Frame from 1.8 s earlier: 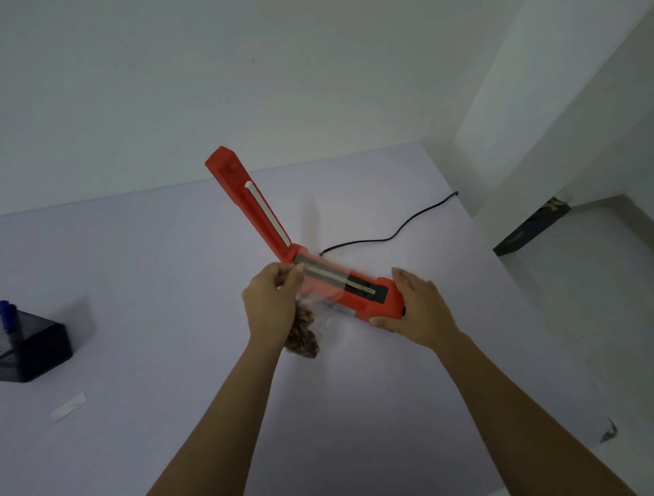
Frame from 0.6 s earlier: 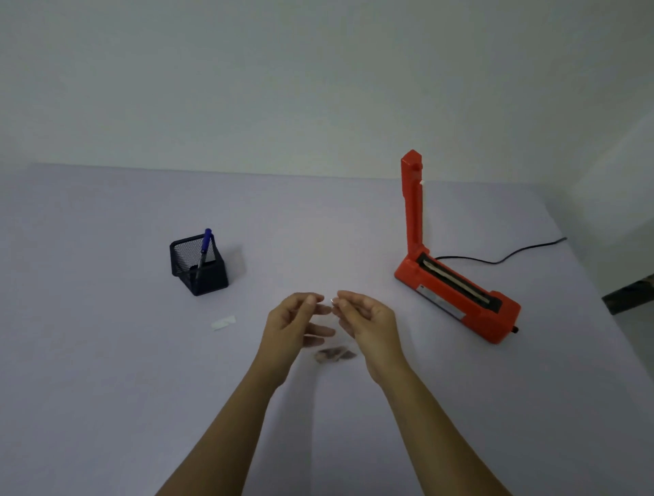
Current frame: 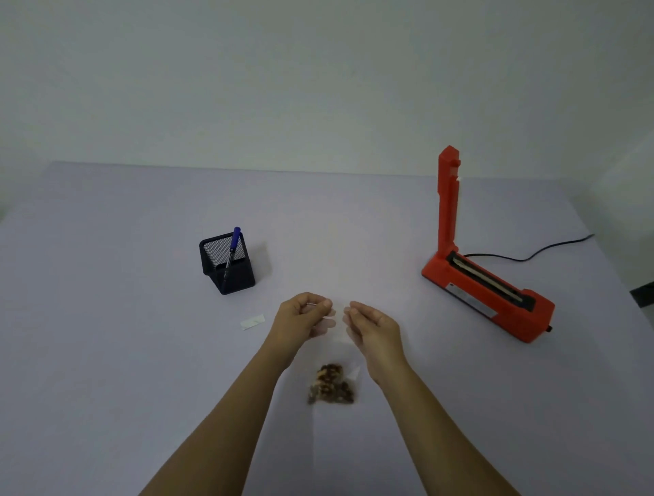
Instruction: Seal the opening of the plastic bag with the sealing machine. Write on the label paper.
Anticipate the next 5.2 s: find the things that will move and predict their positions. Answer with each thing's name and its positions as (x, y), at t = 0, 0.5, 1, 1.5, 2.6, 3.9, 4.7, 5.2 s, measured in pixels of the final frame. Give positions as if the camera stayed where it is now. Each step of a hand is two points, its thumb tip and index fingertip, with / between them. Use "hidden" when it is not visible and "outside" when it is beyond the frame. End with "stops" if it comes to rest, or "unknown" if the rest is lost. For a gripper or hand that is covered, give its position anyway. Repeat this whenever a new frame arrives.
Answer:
clear plastic bag of dried mushrooms: (334, 363) (334, 330) (336, 329) (338, 330) (328, 341) stops
blue marker pen: (232, 251) (232, 251) (232, 251) (232, 251) (232, 251) (287, 214) (295, 256) (303, 265)
small blue marker cap: hidden hidden hidden hidden hidden hidden (281, 281) (207, 325)
left hand: (328, 302)/(331, 306) (320, 287)/(320, 284) (322, 285)/(324, 285) (324, 289)/(320, 288) (197, 249)/(190, 244) (254, 240)/(257, 239) (269, 281)/(280, 304) (210, 321)/(211, 319)
right hand: (349, 311)/(349, 304) (348, 290)/(348, 285) (355, 287)/(357, 284) (358, 291)/(358, 286) (265, 238)/(267, 233) (274, 184)/(272, 208) (285, 248)/(285, 259) (302, 241)/(278, 266)

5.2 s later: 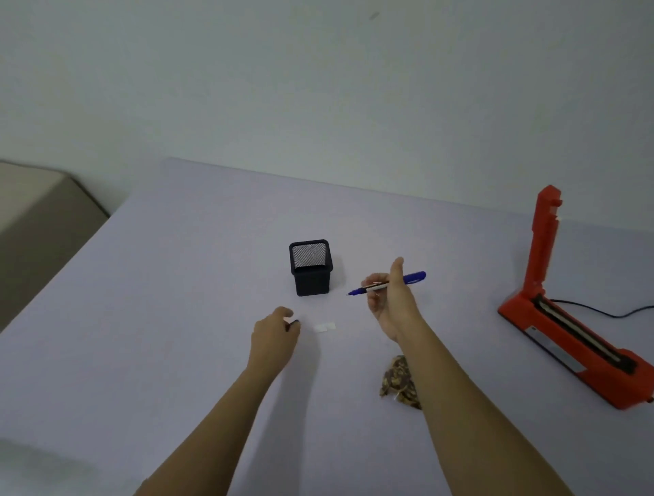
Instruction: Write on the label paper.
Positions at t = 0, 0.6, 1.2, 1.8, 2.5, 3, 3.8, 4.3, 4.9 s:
blue marker pen: (387, 283) (384, 304) (352, 329) stops
small blue marker cap: (289, 323) (277, 329) (266, 334) stops
left hand: (294, 320)/(293, 319) (283, 332)/(278, 318) (317, 329)/(315, 315) (320, 332)/(317, 321) (320, 329)/(317, 328) (308, 323)/(309, 323) (310, 339)/(314, 328) stops
right hand: (393, 260)/(369, 280) (352, 288)/(363, 301) (330, 305)/(332, 319) (325, 307)/(329, 325) stops

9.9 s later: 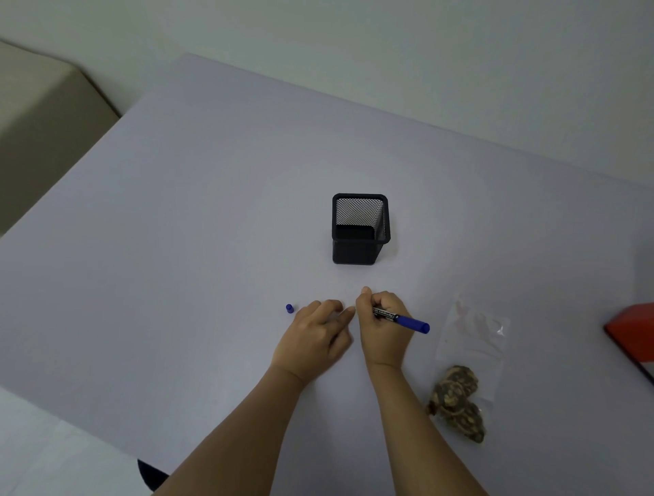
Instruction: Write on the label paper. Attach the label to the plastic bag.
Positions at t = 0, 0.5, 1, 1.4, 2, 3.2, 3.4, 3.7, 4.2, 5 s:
blue marker pen: (393, 318) (392, 319) (396, 316) (398, 318) (453, 336) (472, 363) (474, 366) (467, 367) (428, 319) (360, 219)
small blue marker cap: (289, 308) (289, 308) (289, 308) (289, 308) (289, 308) (384, 339) (389, 345) (397, 351) (369, 314) hidden
left hand: (345, 324)/(351, 309) (345, 324)/(350, 310) (345, 324)/(350, 309) (345, 324)/(349, 309) (348, 310)/(349, 302) (371, 338)/(380, 333) (378, 346)/(389, 341) (385, 342)/(394, 353) (358, 296)/(370, 315) (330, 219)/(332, 229)
right hand: (366, 289)/(364, 310) (364, 288)/(363, 310) (368, 287)/(365, 307) (371, 287)/(366, 305) (432, 310)/(414, 314) (454, 336)/(441, 356) (450, 340)/(441, 360) (437, 341)/(438, 370) (466, 296)/(444, 304) (366, 193)/(369, 195)

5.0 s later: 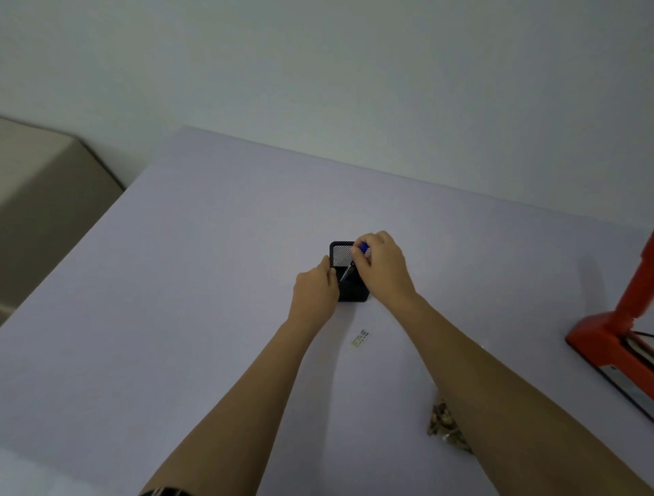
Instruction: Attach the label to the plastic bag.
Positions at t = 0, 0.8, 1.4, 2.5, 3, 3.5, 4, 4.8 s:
small white label sticker: (360, 339) (363, 336) (369, 347) (383, 346) (394, 375) (392, 402) (382, 403) (322, 336)
left hand: (328, 267)/(330, 275) (358, 346)/(349, 331) (357, 349)/(355, 343) (350, 335)/(345, 318) (376, 367)/(379, 346) (367, 395)/(363, 365) (351, 383)/(365, 380) (303, 332)/(307, 323)
right hand: (357, 243)/(358, 244) (378, 332)/(369, 312) (375, 352)/(380, 340) (386, 349)/(386, 343) (404, 366)/(399, 356) (400, 383)/(398, 379) (392, 388)/(390, 370) (366, 337)/(360, 334)

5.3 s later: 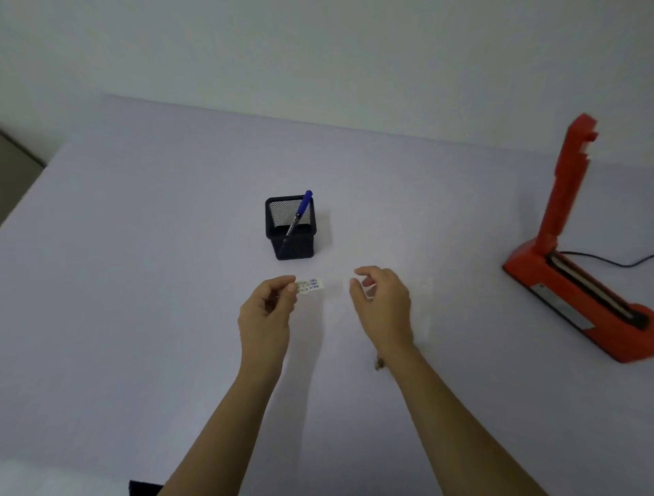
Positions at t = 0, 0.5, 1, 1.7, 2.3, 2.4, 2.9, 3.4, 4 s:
small white label sticker: (308, 286) (416, 294) (409, 299) (410, 302) (409, 299) stops
left hand: (288, 286)/(294, 278) (400, 288)/(404, 286) (395, 294)/(397, 291) (396, 292)/(397, 290) (408, 309)/(408, 297) (406, 308)/(407, 298) (393, 303)/(393, 294) stops
right hand: (355, 277)/(356, 268) (418, 300)/(436, 289) (423, 304)/(426, 297) (419, 301)/(424, 295) (420, 301)/(424, 293) (420, 301)/(423, 293) (419, 302)/(422, 296) (408, 295)/(423, 293) (412, 295)/(424, 293)

